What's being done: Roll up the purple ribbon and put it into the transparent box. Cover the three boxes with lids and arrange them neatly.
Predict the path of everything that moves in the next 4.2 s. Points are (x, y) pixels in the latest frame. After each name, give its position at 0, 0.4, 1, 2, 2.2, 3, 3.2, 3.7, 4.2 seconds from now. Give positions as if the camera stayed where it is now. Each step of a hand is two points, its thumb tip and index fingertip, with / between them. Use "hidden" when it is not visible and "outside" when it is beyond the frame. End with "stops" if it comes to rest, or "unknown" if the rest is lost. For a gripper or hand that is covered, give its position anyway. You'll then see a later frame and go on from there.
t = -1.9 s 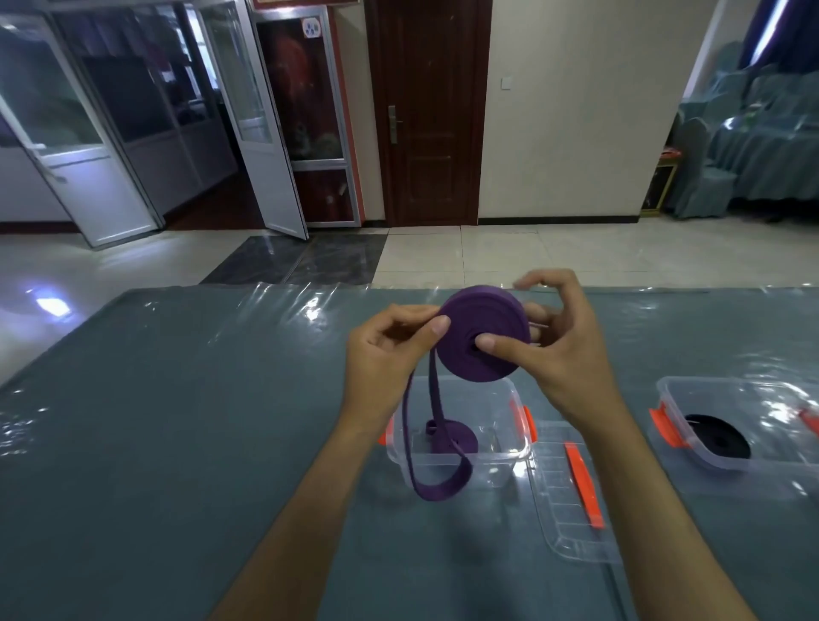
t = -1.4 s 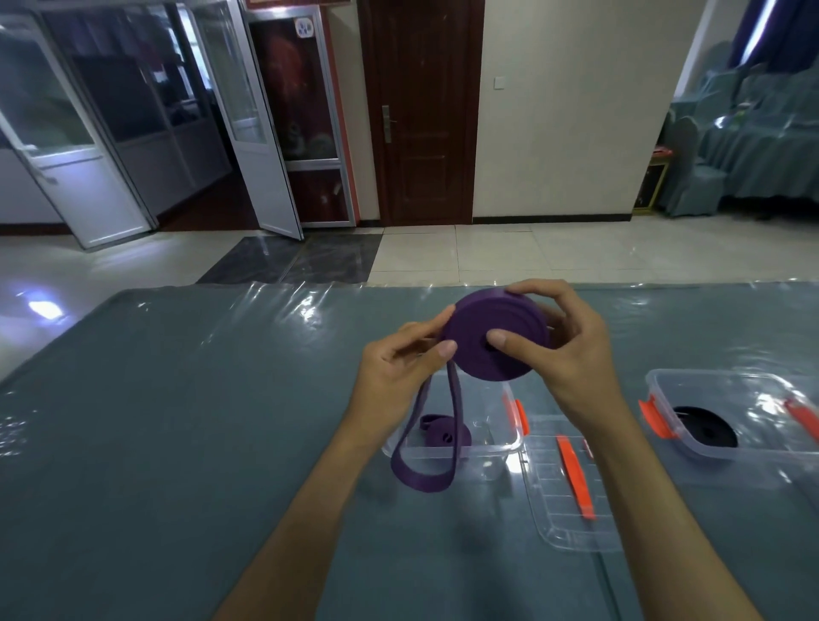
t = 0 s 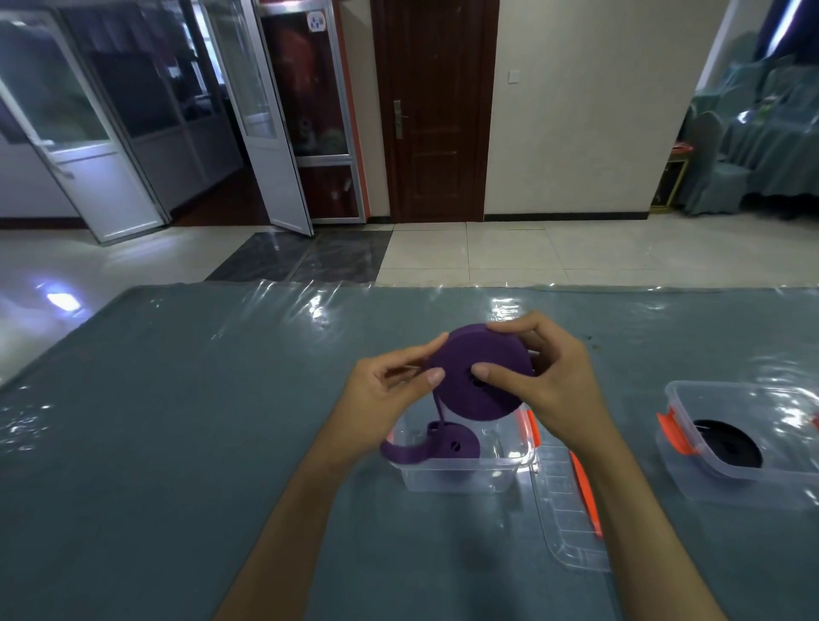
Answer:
purple ribbon roll: (480, 371) (475, 374) (460, 398) (463, 413) (465, 429) (455, 450) (456, 441) stops
clear lid with orange handle: (576, 502) (576, 502) (576, 502) (576, 502) (576, 502) (576, 502) (576, 502) (594, 494) (594, 468)
left hand: (440, 374)/(446, 340) (432, 374)/(435, 348) (424, 376)/(416, 371) (443, 403)/(431, 394) (449, 411)/(441, 400) (438, 427)/(430, 415) (436, 420)/(440, 412) (413, 450)/(385, 425) (414, 450)/(389, 415)
right hand: (476, 371)/(492, 331) (471, 370)/(490, 337) (461, 391)/(486, 367) (479, 400)/(496, 402) (471, 425)/(487, 416) (483, 409)/(480, 401) (540, 412)/(535, 409) (580, 507)/(602, 487) (593, 488)/(605, 473)

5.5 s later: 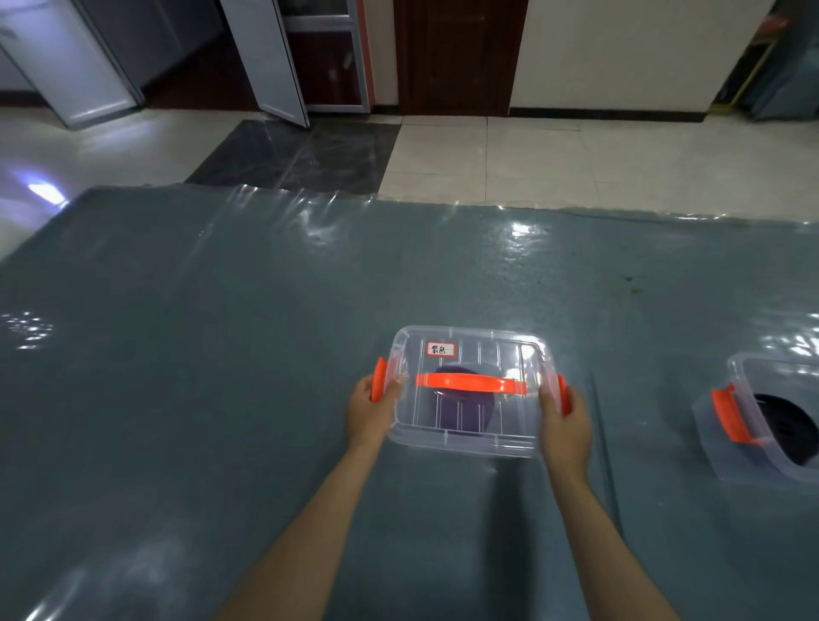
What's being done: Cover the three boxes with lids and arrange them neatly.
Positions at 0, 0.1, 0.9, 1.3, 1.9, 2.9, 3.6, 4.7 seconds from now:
left hand: (398, 378)/(392, 385) (398, 377)/(391, 376) (395, 377)/(393, 357) (407, 428)/(416, 407) (627, 479)/(619, 469) outside outside (775, 413)/(751, 392)
right hand: (544, 388)/(554, 384) (548, 391)/(563, 379) (549, 409)/(549, 390) (577, 445)/(576, 435) (761, 502)/(756, 495) outside outside outside

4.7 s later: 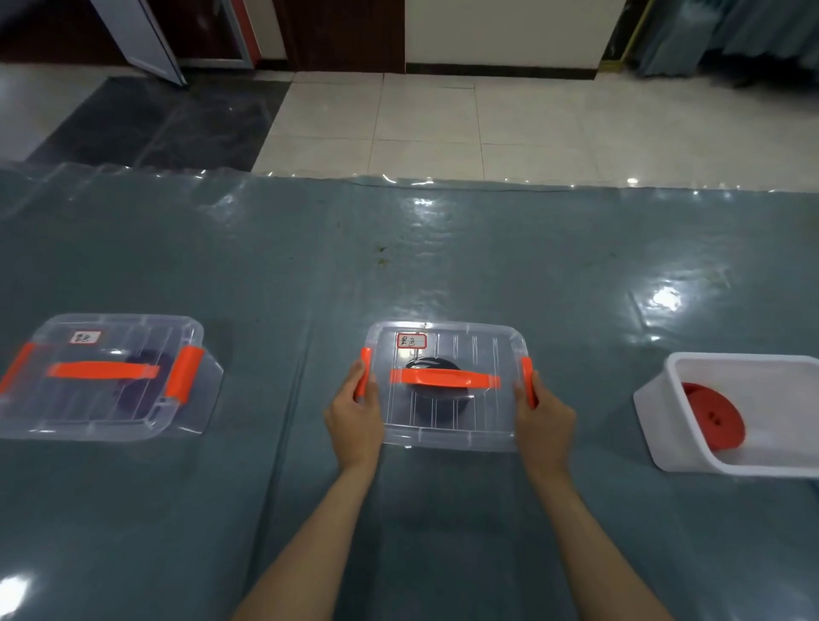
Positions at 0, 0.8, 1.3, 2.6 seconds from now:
left hand: (370, 380)/(361, 361) (567, 489)/(568, 478) (721, 509)/(746, 450) (715, 423)/(694, 413)
right hand: (520, 383)/(528, 360) (658, 505)/(655, 495) outside (814, 421)/(800, 403)

